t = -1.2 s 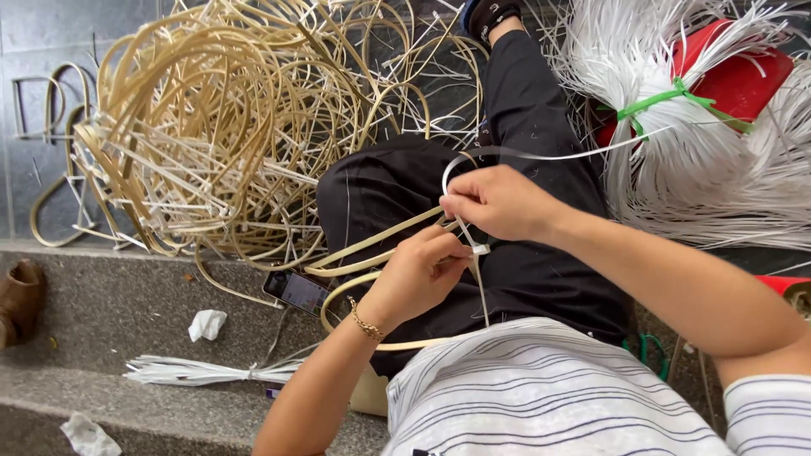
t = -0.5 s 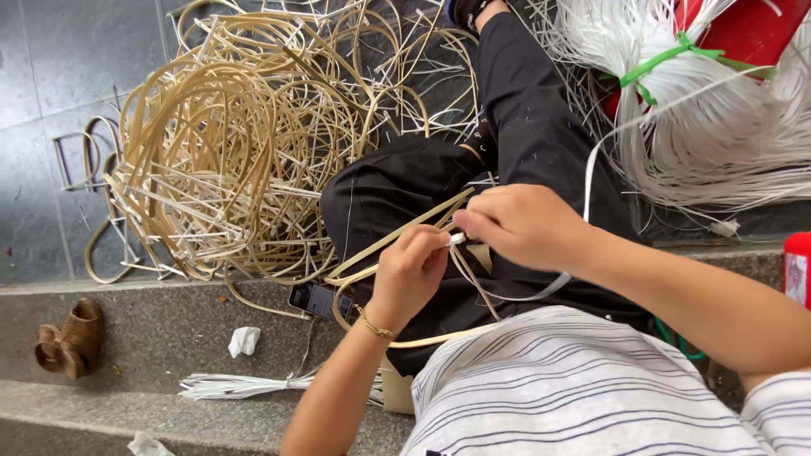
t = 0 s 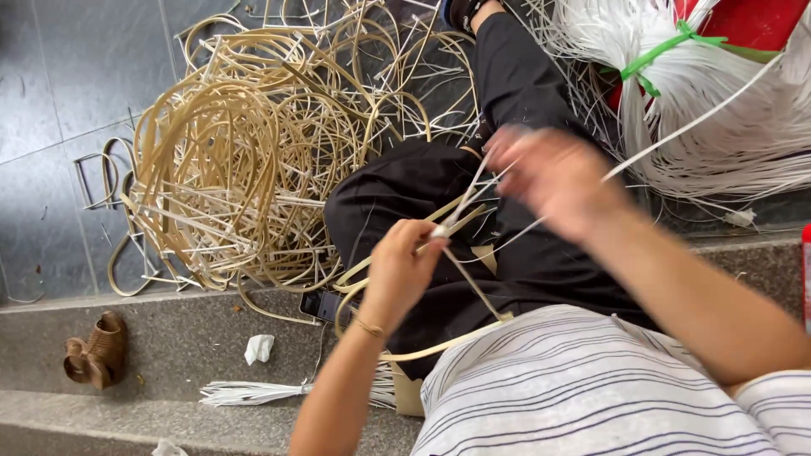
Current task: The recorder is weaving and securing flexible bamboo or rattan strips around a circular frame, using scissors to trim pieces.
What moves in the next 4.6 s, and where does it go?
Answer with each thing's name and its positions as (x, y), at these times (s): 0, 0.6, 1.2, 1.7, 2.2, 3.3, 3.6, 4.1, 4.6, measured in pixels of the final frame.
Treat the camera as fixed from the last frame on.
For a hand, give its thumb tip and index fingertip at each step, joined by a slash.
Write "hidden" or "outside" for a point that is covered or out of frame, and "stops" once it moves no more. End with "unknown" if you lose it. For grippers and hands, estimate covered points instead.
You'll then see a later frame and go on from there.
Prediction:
curved tan rattan strip: (436, 236) (393, 240) (375, 206) (406, 254) (417, 255) (428, 279) (426, 262) (427, 273) (426, 274)
long white plastic strip: (558, 209) (460, 132) (467, 226) (496, 236) (570, 205) (449, 224) (461, 318) (577, 185) (454, 240)
left hand: (443, 238)/(434, 230) (394, 245)/(408, 241) (363, 207)/(365, 216) (403, 253)/(390, 253) (417, 265)/(409, 267) (432, 292)/(422, 281) (427, 267)/(420, 265) (430, 283)/(435, 272) (429, 285)/(425, 279)
right hand: (527, 150)/(520, 154) (438, 214)/(426, 234) (505, 247)/(493, 251) (497, 206)/(472, 193) (448, 266)/(455, 266) (453, 224)/(452, 241) (470, 330)/(463, 347) (453, 269)/(466, 271) (463, 246)/(466, 266)

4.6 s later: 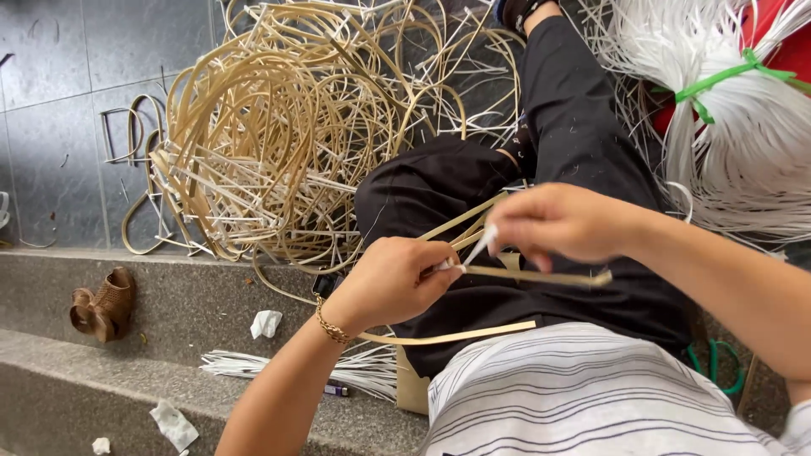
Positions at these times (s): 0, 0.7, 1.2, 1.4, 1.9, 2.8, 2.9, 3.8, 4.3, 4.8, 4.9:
curved tan rattan strip: (456, 267) (374, 198) (467, 292) (466, 264) (464, 261) (463, 258) (463, 253) (474, 258) (475, 256) (492, 270) (490, 279)
long white plastic strip: (487, 237) (569, 221) (633, 218) (640, 212) (490, 280) (495, 235) (490, 290) (496, 277) (487, 310) (494, 294) (497, 243)
left hand: (459, 279)/(454, 273) (375, 200)/(367, 211) (466, 299)/(448, 292) (449, 269)/(439, 269) (461, 265)/(443, 265) (454, 255)/(443, 253) (442, 256)/(440, 257) (468, 263)/(451, 265) (470, 261)/(449, 268) (485, 276)/(485, 270) (485, 292)/(469, 289)
right hand: (496, 243)/(495, 264) (668, 238)/(663, 229) (474, 275)/(473, 293) (488, 271)/(498, 285) (508, 294)/(495, 297) (514, 244)/(500, 243) (512, 313)/(497, 306) (522, 280)/(500, 269) (508, 330)/(490, 325) (502, 311)/(492, 317) (500, 256)/(500, 263)

